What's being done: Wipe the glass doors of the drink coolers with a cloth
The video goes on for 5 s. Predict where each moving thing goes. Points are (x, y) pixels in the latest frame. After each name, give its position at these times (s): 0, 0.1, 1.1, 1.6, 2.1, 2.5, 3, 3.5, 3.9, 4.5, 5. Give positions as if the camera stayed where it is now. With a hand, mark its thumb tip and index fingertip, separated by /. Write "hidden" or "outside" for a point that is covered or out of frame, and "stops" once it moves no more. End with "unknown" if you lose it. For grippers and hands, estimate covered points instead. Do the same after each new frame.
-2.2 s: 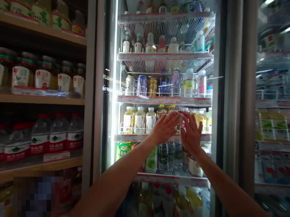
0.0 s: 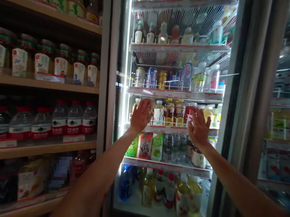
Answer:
small pale cloth: (149, 104) (138, 105) (122, 128) (164, 132) (149, 120) (160, 126) (143, 120) (216, 123) (200, 113) (222, 124) (154, 133)
left hand: (152, 115)/(151, 105) (143, 115)/(140, 105) (130, 136)/(126, 126) (161, 142)/(164, 132) (153, 130)/(149, 119) (161, 137)/(161, 126) (146, 139)/(138, 123) (140, 139)/(130, 124) (139, 138)/(130, 124) unknown
right hand: (189, 122)/(192, 110) (186, 124)/(189, 113) (188, 154)/(190, 142) (188, 152)/(191, 141) (194, 152)/(198, 141) (187, 147)/(191, 135) (141, 132)/(139, 122) (203, 130)/(211, 120) (194, 121)/(197, 110) (208, 129)/(215, 119) (155, 145)/(151, 136)

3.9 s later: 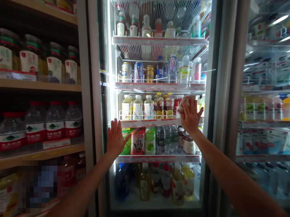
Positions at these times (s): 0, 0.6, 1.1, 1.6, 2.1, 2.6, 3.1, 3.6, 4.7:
small pale cloth: (186, 103) (206, 111) (145, 127) (195, 126) (191, 134) (147, 147) (208, 149) (174, 135) (203, 106)
right hand: (181, 111)/(183, 100) (195, 117)/(200, 108) (147, 139)/(143, 130) (186, 131)/(192, 122) (184, 141)/(186, 132) (150, 159)/(143, 152) (199, 152)/(209, 144) (172, 145)/(169, 137) (191, 111)/(196, 102)

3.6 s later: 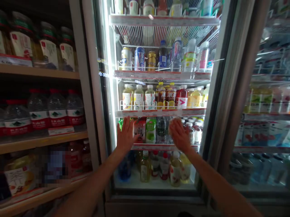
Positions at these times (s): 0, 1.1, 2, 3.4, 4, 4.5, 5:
small pale cloth: (174, 125) (206, 95) (187, 80) (170, 64) (112, 148) (133, 149) (162, 132)
left hand: (138, 133)/(133, 119) (132, 112)/(123, 98) (131, 106)/(125, 92) (121, 118)/(113, 104) (100, 143)/(97, 127) (120, 152)/(120, 137) (143, 152)/(143, 135)
right hand: (171, 134)/(169, 126) (192, 101)/(199, 91) (179, 88)/(182, 78) (163, 72)/(167, 61) (118, 153)/(109, 152) (138, 153)/(129, 152) (163, 141)/(158, 135)

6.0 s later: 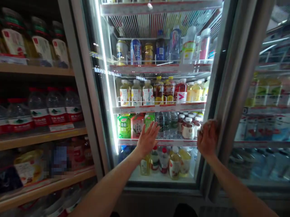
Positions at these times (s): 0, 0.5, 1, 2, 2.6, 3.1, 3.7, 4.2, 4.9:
small pale cloth: (209, 127) (180, 114) (148, 123) (128, 119) (108, 107) (105, 116) (99, 109) (100, 74) (154, 63)
left hand: (157, 141)/(159, 127) (145, 141)/(141, 125) (128, 139)/(123, 125) (117, 136)/(111, 123) (100, 137)/(95, 122) (96, 138)/(90, 124) (94, 116)/(89, 103) (93, 96)/(88, 82) (116, 79)/(106, 64)
right hand: (197, 132)/(204, 122) (174, 127)/(174, 117) (151, 130)/(145, 124) (130, 131)/(120, 126) (110, 123)/(103, 117) (108, 132)/(101, 128) (102, 116)/(94, 111) (102, 83)/(96, 76) (155, 73)/(151, 63)

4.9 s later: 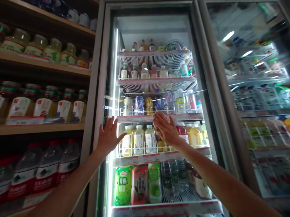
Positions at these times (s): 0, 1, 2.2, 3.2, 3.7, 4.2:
small pale cloth: (159, 117) (184, 98) (141, 105) (196, 114) (150, 127) (200, 126)
left hand: (126, 131)/(117, 119) (122, 128)/(113, 116) (112, 133)/(104, 118) (140, 132)/(133, 118) (144, 146)/(138, 129) unknown
right hand: (160, 125)/(156, 117) (175, 103)/(177, 95) (137, 115)/(135, 107) (189, 119)/(190, 111) (148, 138)/(144, 129) (188, 131)/(192, 122)

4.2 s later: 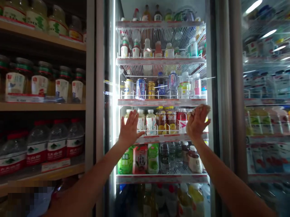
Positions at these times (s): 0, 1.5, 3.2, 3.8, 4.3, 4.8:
small pale cloth: (202, 111) (193, 120) (144, 106) (155, 106) (138, 93) (113, 87)
right hand: (189, 116)/(194, 107) (184, 128)/(188, 118) (142, 117)/(141, 104) unknown

